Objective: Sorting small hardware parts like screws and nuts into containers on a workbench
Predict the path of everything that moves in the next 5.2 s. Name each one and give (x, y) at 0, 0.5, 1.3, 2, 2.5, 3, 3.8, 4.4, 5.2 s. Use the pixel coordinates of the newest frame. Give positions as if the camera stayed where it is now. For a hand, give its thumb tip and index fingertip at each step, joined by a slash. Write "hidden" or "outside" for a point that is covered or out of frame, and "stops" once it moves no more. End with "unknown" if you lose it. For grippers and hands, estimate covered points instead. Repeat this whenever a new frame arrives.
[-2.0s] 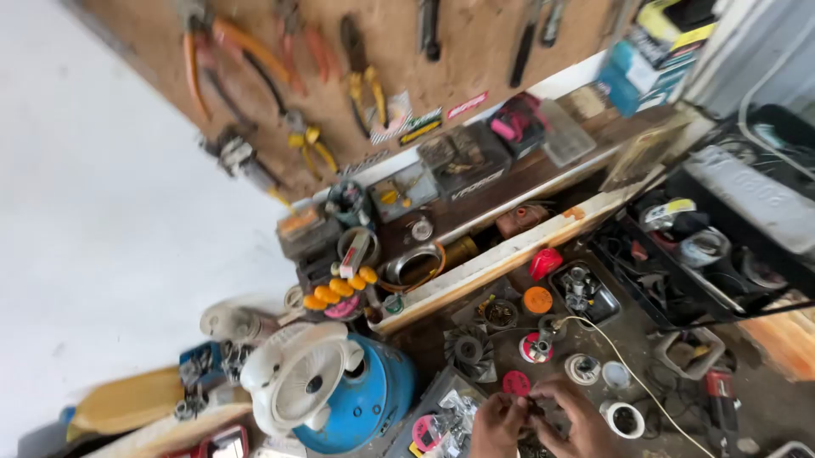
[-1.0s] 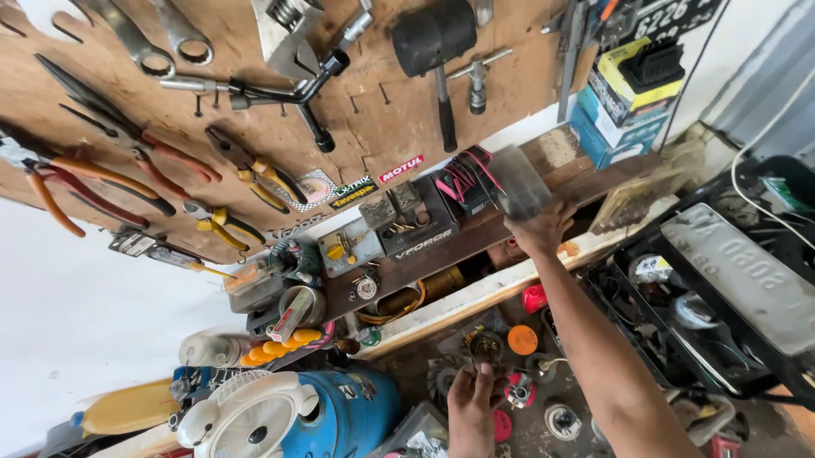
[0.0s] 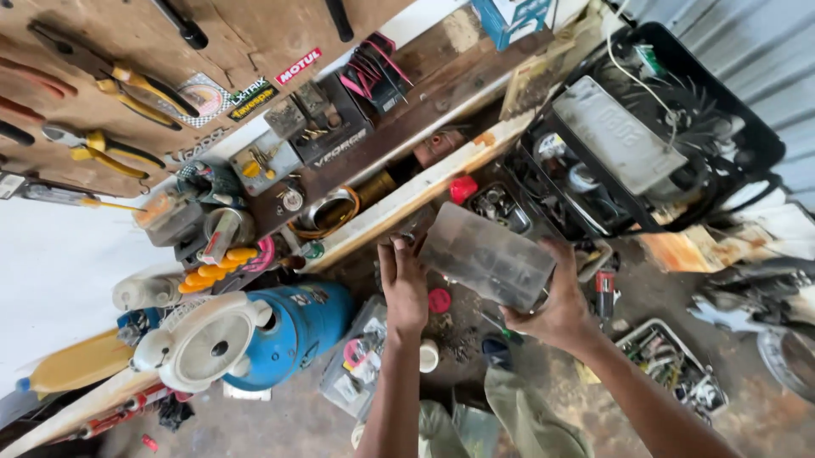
clear plastic compartment box: (488, 257) (517, 396) outside outside outside outside outside outside outside
left hand: (399, 245)/(399, 227) (397, 336)/(406, 331) (374, 418)/(391, 421) (413, 426)/(425, 406) outside outside outside (477, 446)/(468, 428) outside/(408, 443)
right hand: (504, 303)/(541, 236) (540, 444)/(574, 361) outside/(566, 411) outside outside outside (550, 452)/outside outside outside

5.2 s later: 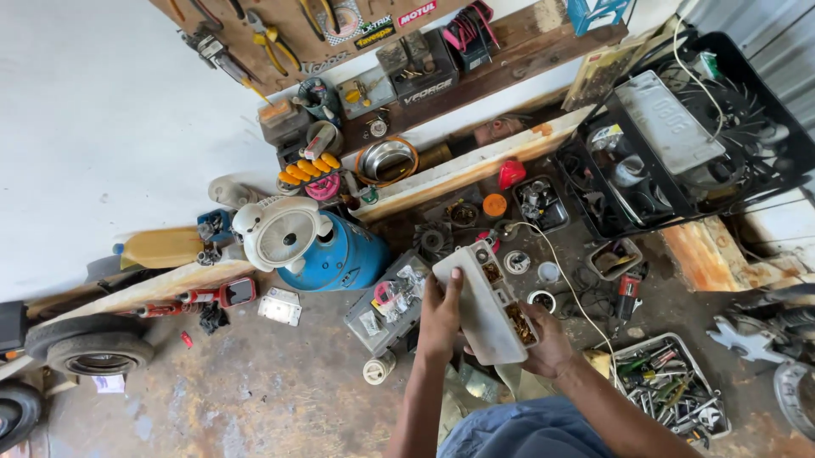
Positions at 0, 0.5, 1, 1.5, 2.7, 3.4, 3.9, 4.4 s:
clear plastic compartment box: (486, 305) (471, 312) (473, 310) (469, 303) (488, 291) (481, 282) (482, 283) (489, 286)
left hand: (455, 275)/(452, 268) (458, 286)/(433, 277) (461, 288)/(442, 286) (457, 284)/(438, 284) (431, 272)/(472, 259) (419, 259)/(446, 245) (424, 260)/(452, 245) (414, 269)/(436, 257)
right hand: (522, 304)/(487, 307) (497, 314)/(491, 319) (496, 308)/(484, 310) (492, 302)/(501, 283) (504, 319)/(512, 298) (480, 409)/(499, 372) (519, 391)/(531, 333) (514, 386)/(522, 328)

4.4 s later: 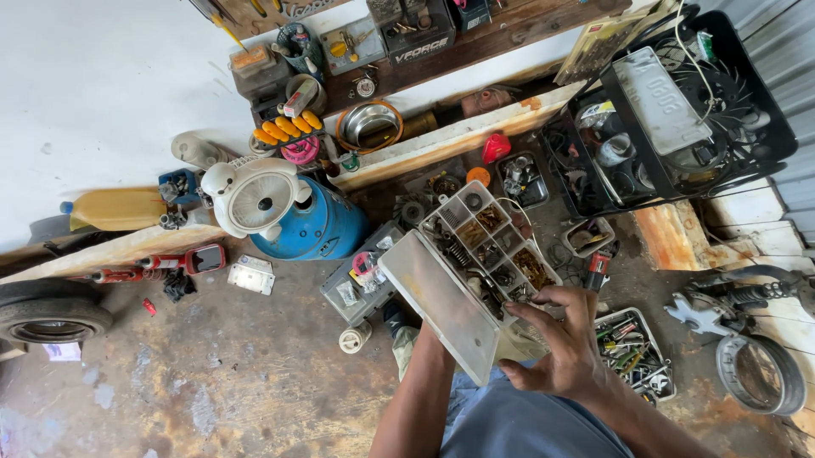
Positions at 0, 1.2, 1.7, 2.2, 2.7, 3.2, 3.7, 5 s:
clear plastic compartment box: (474, 262) (469, 260) (467, 258) (465, 258) (468, 258) (479, 257) (485, 276) (458, 266)
left hand: (398, 244)/(420, 232) (388, 251)/(416, 236) (386, 260)/(418, 244) (389, 263)/(422, 245) (414, 244)/(455, 222) (450, 255)/(469, 239) (487, 263)/(478, 262) (437, 258)/(447, 247)
right hand: (503, 361)/(512, 304) (568, 315)/(568, 277) (566, 311)/(563, 278) (558, 311)/(561, 280) (555, 310)/(559, 281) (592, 290)/(569, 250) (509, 280)/(518, 251) (484, 267)/(481, 245)

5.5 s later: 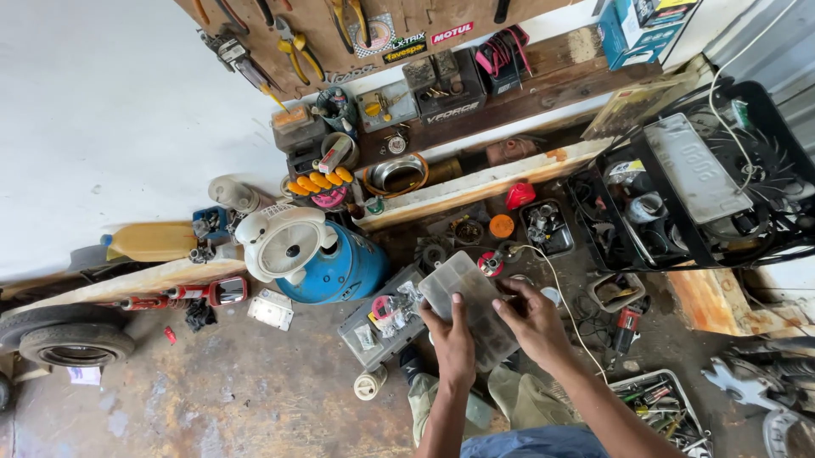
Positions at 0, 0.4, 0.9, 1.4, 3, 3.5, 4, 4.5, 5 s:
clear plastic compartment box: (471, 309) (467, 308) (462, 307) (459, 294) outside (588, 33) (588, 33) (588, 33) hidden
left hand: (455, 300)/(440, 291) (461, 300)/(433, 291) (466, 300)/(433, 288) (464, 306)/(435, 284) (463, 284)/(466, 279) (473, 211)/(474, 200) (482, 198)/(484, 189) (473, 219)/(484, 225) (443, 265)/(474, 264)
right hand: (496, 310)/(495, 288) (492, 313)/(489, 296) (494, 312)/(486, 304) (495, 301)/(488, 299) (531, 74)/(537, 77) (507, 120)/(512, 121) (537, 93)/(543, 64) (578, 95)/(564, 97) (486, 302)/(486, 298)

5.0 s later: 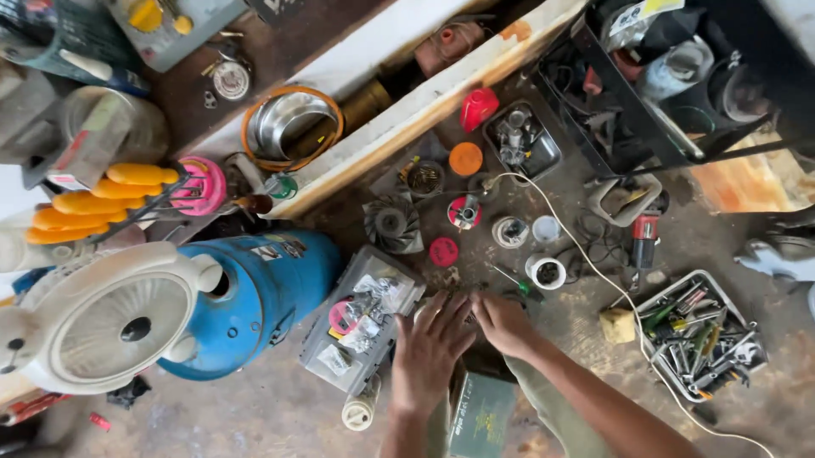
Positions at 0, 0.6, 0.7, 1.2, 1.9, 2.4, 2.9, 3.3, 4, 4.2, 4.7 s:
large dark nut: hidden hidden hidden (478, 297) (478, 297) (476, 292) (463, 291) (454, 304) (429, 322) (417, 330) (404, 329)
left hand: (395, 318)/(445, 290) (415, 245)/(421, 244) (422, 239)/(427, 237) (435, 259)/(437, 253) (395, 336)/(399, 326) (427, 335)/(422, 324) (427, 344)/(410, 316) (421, 344)/(401, 319) (419, 346)/(401, 319) (421, 345)/(400, 319) (417, 348)/(396, 325)
right hand: (477, 315)/(474, 307) (484, 332)/(481, 325) (486, 325)/(486, 318) (511, 328)/(512, 319) (496, 306)/(495, 303) (475, 299)/(472, 281) (467, 295)/(460, 285) (458, 306)/(447, 304) (432, 333)/(426, 324) (424, 332)/(418, 320) (441, 305)/(438, 295)

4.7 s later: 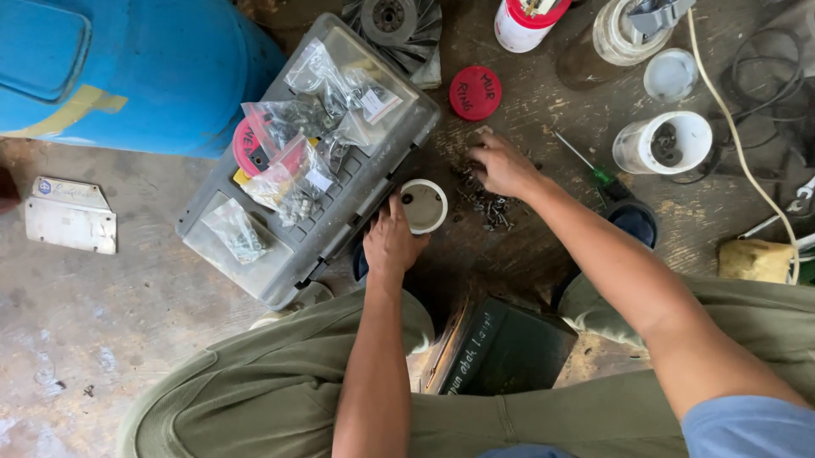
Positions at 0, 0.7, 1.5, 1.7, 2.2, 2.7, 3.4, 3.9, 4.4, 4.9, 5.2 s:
handful of small dark nuts and washers: (467, 181) (467, 181) (467, 181) (476, 172) (478, 160) (475, 153) (423, 203) stops
right hand: (474, 176)/(470, 161) (469, 169)/(470, 162) (479, 187)/(479, 153) (468, 206)/(469, 168) (490, 195)/(474, 174) (467, 173)/(465, 155) (521, 132)/(507, 132) (546, 160)/(545, 153) (512, 191)/(507, 166) (511, 193)/(508, 167) (499, 151)/(496, 139)

